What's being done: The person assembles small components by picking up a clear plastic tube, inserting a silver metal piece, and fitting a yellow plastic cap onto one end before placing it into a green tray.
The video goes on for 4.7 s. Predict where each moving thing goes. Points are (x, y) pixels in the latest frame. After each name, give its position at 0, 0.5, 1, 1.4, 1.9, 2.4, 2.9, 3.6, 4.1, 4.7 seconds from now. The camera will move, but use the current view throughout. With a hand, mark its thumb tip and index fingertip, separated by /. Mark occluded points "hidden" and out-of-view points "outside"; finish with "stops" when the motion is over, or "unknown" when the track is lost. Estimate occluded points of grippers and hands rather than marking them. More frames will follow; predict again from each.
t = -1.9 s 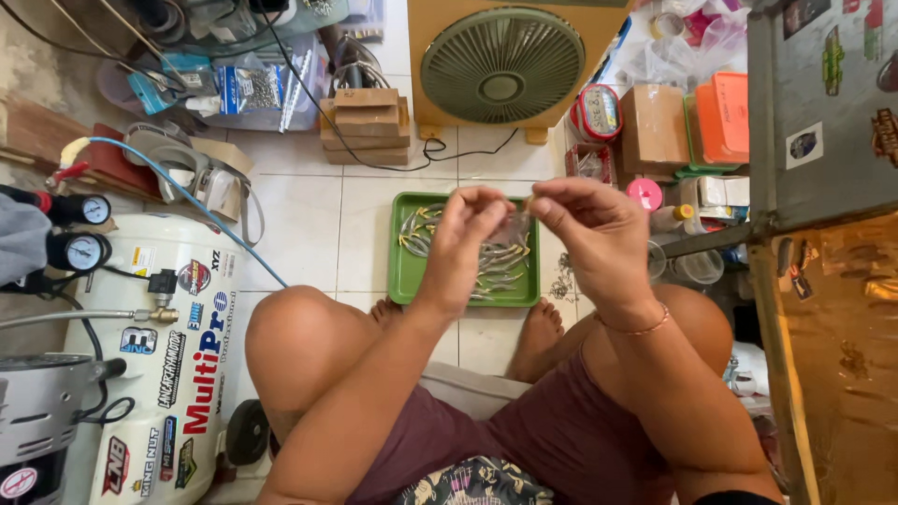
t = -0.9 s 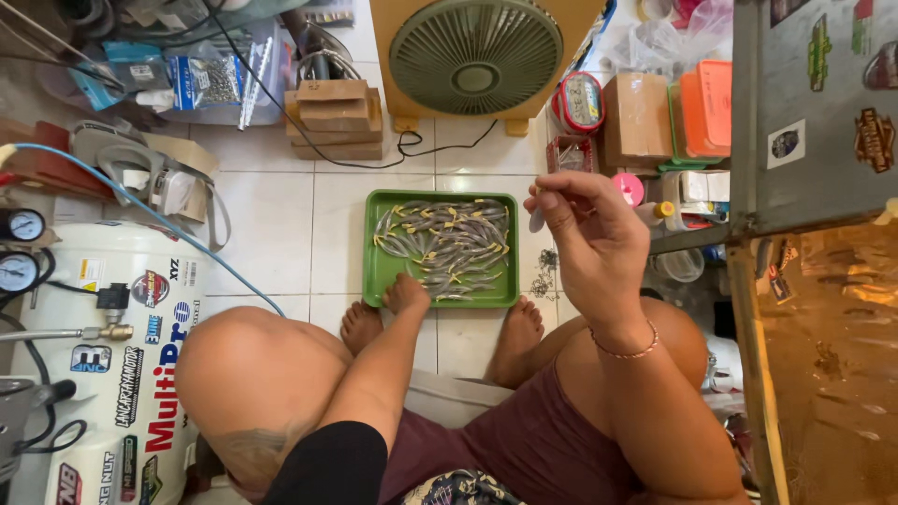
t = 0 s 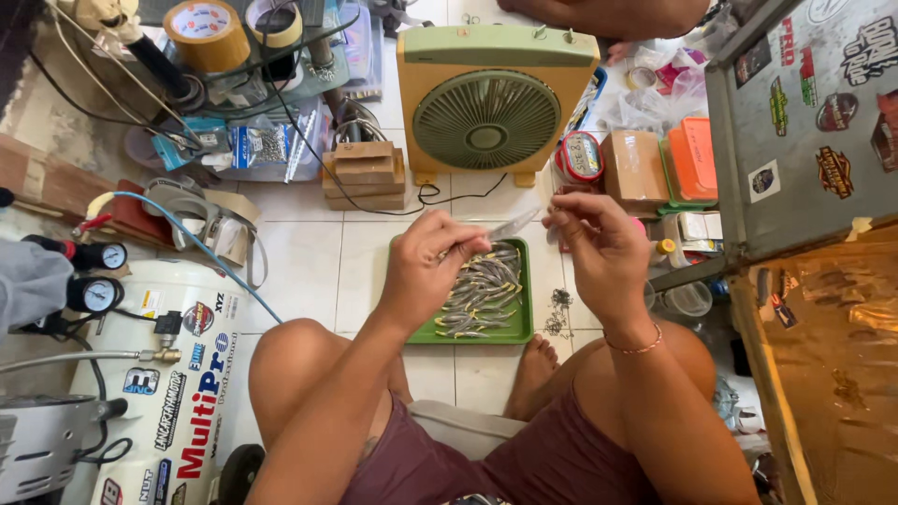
string of clear fishing lures with yellow tips: (551, 229) (522, 241) (481, 288) (465, 283) (466, 258) stops
clear fishing lure with yellow tip: (511, 227) (486, 240) (452, 249) (439, 244) (436, 241) (428, 241) (422, 241) (417, 241) (416, 238) (423, 241)
left hand: (491, 236)/(493, 229) (462, 248)/(464, 242) (437, 237)/(439, 222) (419, 232)/(427, 223) (405, 226)/(423, 219) (394, 224)/(412, 215) (386, 223)/(404, 215) stops
right hand: (557, 210)/(559, 199) (520, 225)/(518, 214) (471, 269)/(465, 257) (460, 277)/(455, 265) (472, 255)/(472, 242) (470, 263)/(474, 239) (470, 273)/(483, 247) (469, 281)/(488, 250) (473, 274)/(487, 247) (472, 257)/(486, 241)

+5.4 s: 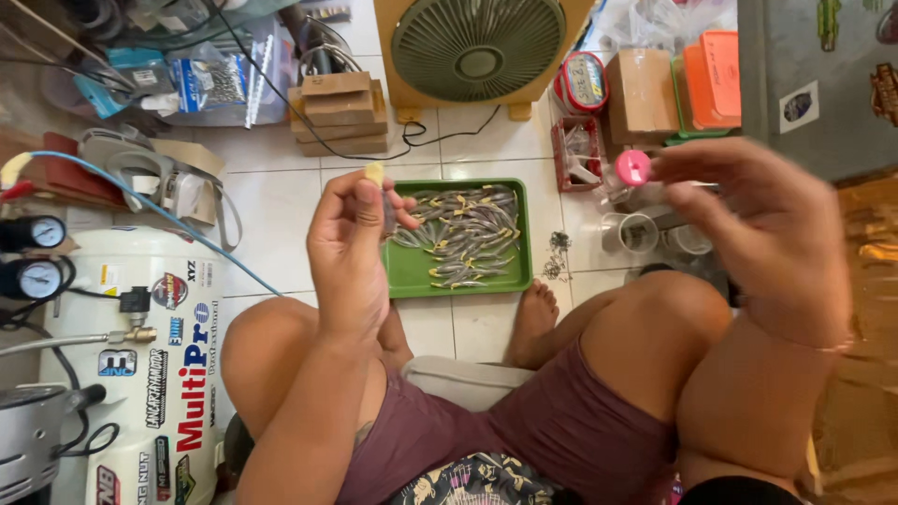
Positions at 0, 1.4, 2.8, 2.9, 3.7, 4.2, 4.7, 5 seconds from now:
clear fishing lure with yellow tip: (383, 205) (428, 198) (494, 221) (495, 232) (478, 237) (476, 239) (485, 237) (485, 238)
left hand: (370, 190)/(382, 188) (411, 184)/(426, 195) (487, 201)/(504, 200) (487, 205)/(504, 205) (472, 228)/(483, 228) (476, 231)/(477, 240) (479, 233)/(484, 235) (480, 230)/(487, 229)
right hand: (662, 184)/(656, 162) (557, 256)/(554, 257) (606, 145)/(611, 127) (582, 157)/(589, 136) (490, 223)/(489, 227) (492, 226)/(489, 236) (495, 217)/(494, 212) (491, 220)/(491, 213)

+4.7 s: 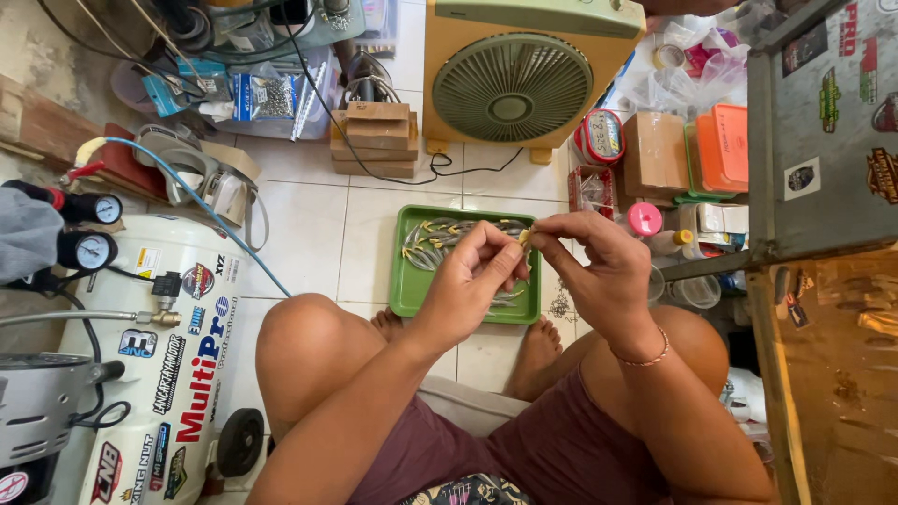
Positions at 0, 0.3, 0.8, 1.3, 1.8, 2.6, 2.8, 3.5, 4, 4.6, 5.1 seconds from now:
clear fishing lure with yellow tip: (522, 250) (522, 250) (550, 228) (607, 218) (610, 216) (574, 231) (567, 232) (530, 270) hidden hidden hidden
clear fishing lure with yellow tip: hidden hidden hidden hidden hidden (530, 212) (533, 219) (507, 224) (502, 230) (501, 233) (491, 216)
left hand: (517, 246)/(520, 249) (517, 243)/(522, 244) (507, 199)/(504, 189) (462, 298)/(460, 284) (460, 286)/(456, 283) (514, 211)/(510, 199) (518, 217)/(513, 204) (478, 196)/(507, 194) (485, 198)/(496, 202) (495, 202)/(498, 192) (478, 198)/(492, 174)
right hand: (533, 232)/(535, 227) (530, 234)/(532, 227) (577, 215)/(576, 212) (633, 190)/(629, 184) (629, 186)/(626, 181) (584, 217)/(583, 204) (580, 221)/(580, 208) (533, 246)/(520, 246) (521, 249)/(515, 246) (515, 243)/(507, 239) (528, 239)/(530, 213)

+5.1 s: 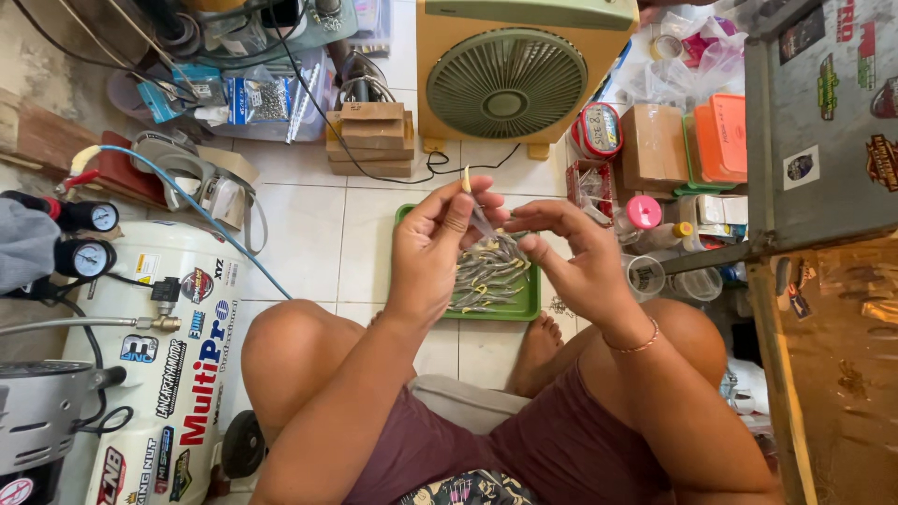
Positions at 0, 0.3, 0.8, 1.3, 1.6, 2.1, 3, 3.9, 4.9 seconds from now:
clear fishing lure with yellow tip: (478, 216) (475, 219) (488, 201) (495, 196) (497, 198) (507, 202) (517, 220) (528, 243) (528, 224)
left hand: (464, 198)/(478, 174) (461, 195)/(462, 160) (495, 196)/(476, 177) (498, 197)/(490, 193) (506, 203)/(494, 200) (514, 210)/(502, 203) (512, 202)/(539, 208) (524, 230)/(533, 229) (528, 214)/(527, 224)
right hand: (517, 238)/(518, 212) (631, 202)/(629, 192) (672, 252)/(665, 247) (564, 308)/(561, 305) (567, 295)/(563, 293) (564, 289)/(564, 292) (579, 291)/(580, 284) (543, 229)/(550, 214) (540, 218)/(549, 213)

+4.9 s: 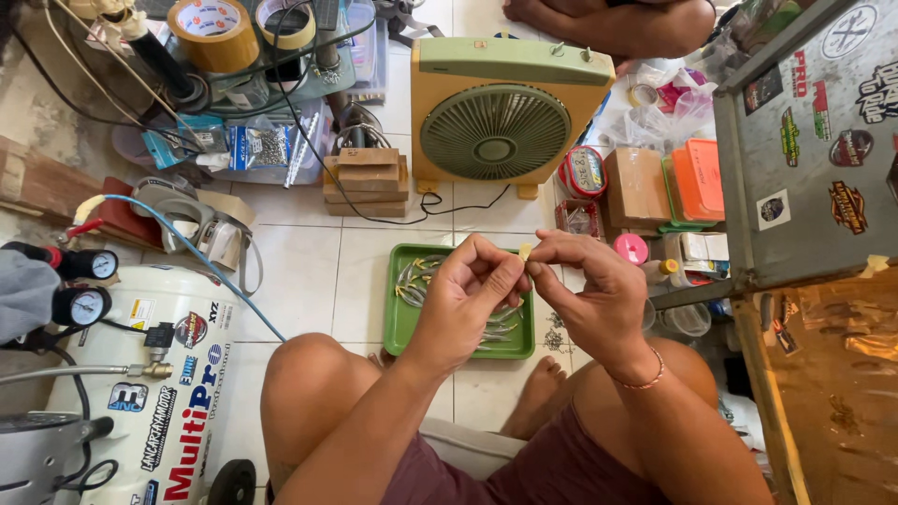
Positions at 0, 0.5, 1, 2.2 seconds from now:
clear fishing lure with yellow tip: (518, 269) (518, 279) (499, 280) (507, 274)
left hand: (517, 261)/(517, 269) (517, 272)/(515, 281) (499, 271)/(496, 282) (505, 271)/(504, 264)
right hand: (529, 264)/(536, 260) (532, 270)/(537, 272) (510, 273)/(513, 273) (516, 261)/(509, 255)

